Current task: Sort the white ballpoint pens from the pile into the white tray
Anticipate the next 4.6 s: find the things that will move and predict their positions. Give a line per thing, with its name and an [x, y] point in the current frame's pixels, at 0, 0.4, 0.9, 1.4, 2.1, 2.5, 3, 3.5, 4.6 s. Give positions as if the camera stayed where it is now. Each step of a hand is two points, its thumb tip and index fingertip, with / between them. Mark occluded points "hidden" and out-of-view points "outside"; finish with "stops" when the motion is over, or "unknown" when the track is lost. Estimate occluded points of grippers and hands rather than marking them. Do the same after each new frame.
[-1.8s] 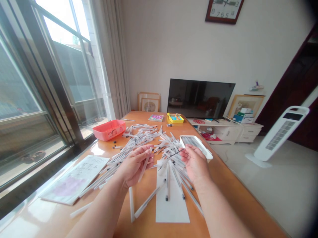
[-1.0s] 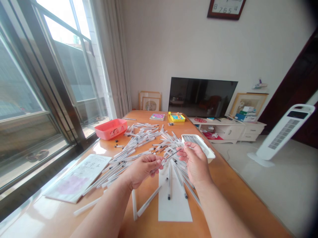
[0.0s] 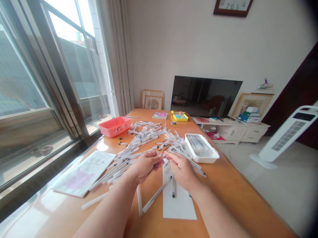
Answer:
translucent white pen barrel: [152, 168] [144, 160] [142, 156] [142, 154] [152, 164] [160, 164] stops
left hand: [165, 154]/[163, 160] [153, 147]/[152, 149] [147, 145]/[147, 146] [146, 145]/[146, 146] [161, 153]/[160, 157] [167, 157]/[167, 160] [168, 157]/[167, 161] [169, 158]/[169, 162] [170, 161]/[168, 166]
right hand: [172, 160]/[164, 151] [172, 159]/[167, 157] [163, 162]/[162, 161] [157, 158]/[157, 159] [174, 152]/[173, 151] [175, 151]/[175, 151] [173, 155]/[170, 153] [172, 155]/[170, 154] [171, 158]/[171, 160]

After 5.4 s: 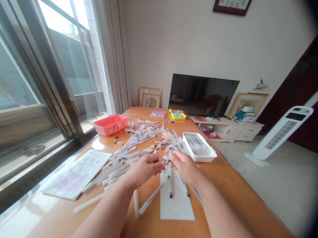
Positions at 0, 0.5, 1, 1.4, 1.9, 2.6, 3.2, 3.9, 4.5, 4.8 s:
translucent white pen barrel: [161, 163] [162, 162] [163, 161] [165, 161] [168, 162] [168, 160] [169, 160] [172, 155] [174, 153] [176, 152]
left hand: [168, 162]/[165, 167] [169, 164]/[166, 170] [169, 163]/[166, 168] [166, 161]/[166, 171] [170, 164]/[166, 168] [170, 163]/[167, 168] [170, 163]/[166, 167] [148, 144]/[148, 148] [143, 155]/[146, 154] [158, 159]/[161, 156]
right hand: [170, 154]/[172, 164] [167, 156]/[171, 166] [169, 157]/[174, 167] [171, 154]/[178, 163] [173, 152]/[178, 161] [177, 147]/[177, 158] [174, 149]/[173, 156] [183, 144]/[181, 149] [187, 143]/[185, 149] [189, 143]/[186, 148]

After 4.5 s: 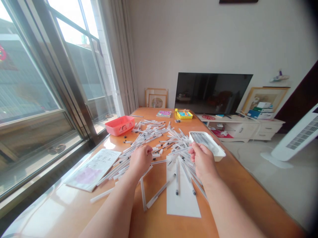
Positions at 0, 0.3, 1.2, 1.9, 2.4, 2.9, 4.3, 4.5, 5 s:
translucent white pen barrel: [180, 151] [182, 151] [180, 152] [180, 150] [183, 150] [182, 150] [167, 148] [167, 148] [167, 153]
left hand: [150, 153]/[153, 152] [164, 157]/[167, 155] [162, 157]/[162, 159] [159, 151]/[161, 154] [164, 163]/[166, 162] [165, 159]/[167, 158] [153, 145]/[152, 145] [154, 145]/[153, 145] [158, 143]/[158, 143]
right hand: [193, 142]/[191, 147] [194, 141]/[192, 146] [194, 141]/[191, 146] [194, 141]/[193, 146] [197, 140]/[195, 145] [195, 141]/[194, 145] [179, 148]/[179, 150] [178, 149]/[178, 151] [169, 158]/[167, 153]

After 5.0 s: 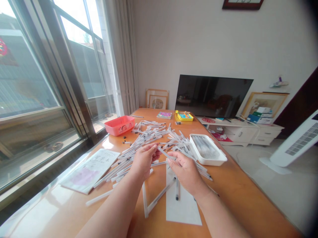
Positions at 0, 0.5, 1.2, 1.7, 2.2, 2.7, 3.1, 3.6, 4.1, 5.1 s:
translucent white pen barrel: [167, 156] [168, 156] [168, 156] [172, 149] [179, 149] [179, 143] [199, 132] [207, 145] hidden hidden
left hand: [159, 145]/[159, 145] [161, 146]/[160, 146] [161, 146]/[160, 146] [157, 146]/[156, 146] [168, 152]/[166, 155] [172, 154]/[169, 161] [167, 150]/[166, 156] [161, 145]/[161, 151] [158, 144]/[158, 149] [145, 140]/[143, 141]
right hand: [170, 160]/[168, 156] [170, 161]/[167, 156] [170, 159]/[168, 156] [189, 148]/[184, 147] [178, 151]/[174, 149] [172, 151]/[169, 151] [194, 141]/[195, 142] [208, 145]/[210, 145] [210, 147]/[209, 147] [181, 156]/[177, 156]

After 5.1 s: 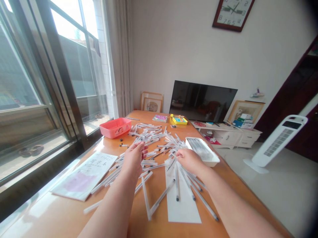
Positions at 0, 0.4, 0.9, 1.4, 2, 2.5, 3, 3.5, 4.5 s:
translucent white pen barrel: [146, 198] [146, 198] [146, 198] [146, 198] [146, 198] [146, 198] [146, 198] [146, 198] [168, 148]
thin black ink refill: hidden hidden hidden [171, 143] [187, 153] [183, 155] [188, 154] [189, 155] [186, 152]
left hand: [147, 142]/[145, 144] [148, 143]/[147, 144] [148, 143]/[146, 144] [150, 143]/[148, 145] [151, 144]/[149, 146] [160, 158]/[161, 158] [153, 150]/[153, 149] [149, 153]/[148, 153] [163, 148]/[156, 148]
right hand: [180, 158]/[177, 159] [176, 156]/[169, 156] [168, 156]/[166, 158] [171, 146]/[171, 144] [188, 154]/[186, 152] [189, 152]/[185, 153] [193, 152]/[192, 151] [196, 150]/[195, 151] [195, 149]/[194, 151]

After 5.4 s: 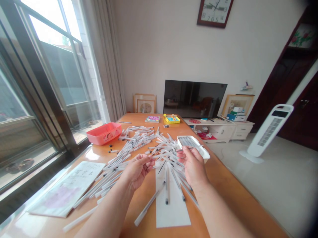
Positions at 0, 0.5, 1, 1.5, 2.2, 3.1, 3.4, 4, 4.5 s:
translucent white pen barrel: [149, 161] [155, 166] [154, 173] [139, 157] [132, 155] [131, 153] [132, 154] [135, 156] [144, 164]
thin black ink refill: [174, 153] [168, 159] [163, 162] hidden hidden hidden hidden hidden hidden
small clear pen tip: hidden hidden hidden hidden hidden hidden hidden [153, 153] [162, 156]
left hand: [152, 157]/[147, 157] [162, 164]/[160, 164] [161, 164]/[160, 167] [144, 156]/[144, 155] [138, 153]/[138, 152] [137, 153]/[137, 152] [138, 154]/[138, 152] [140, 153]/[142, 152] [154, 161]/[155, 164]
right hand: [184, 147]/[183, 150] [174, 150]/[171, 153] [173, 151]/[168, 152] [170, 156]/[168, 154] [164, 164]/[163, 166] [153, 152]/[150, 152] [150, 152]/[149, 153] [155, 152]/[156, 151] [165, 155]/[164, 153]

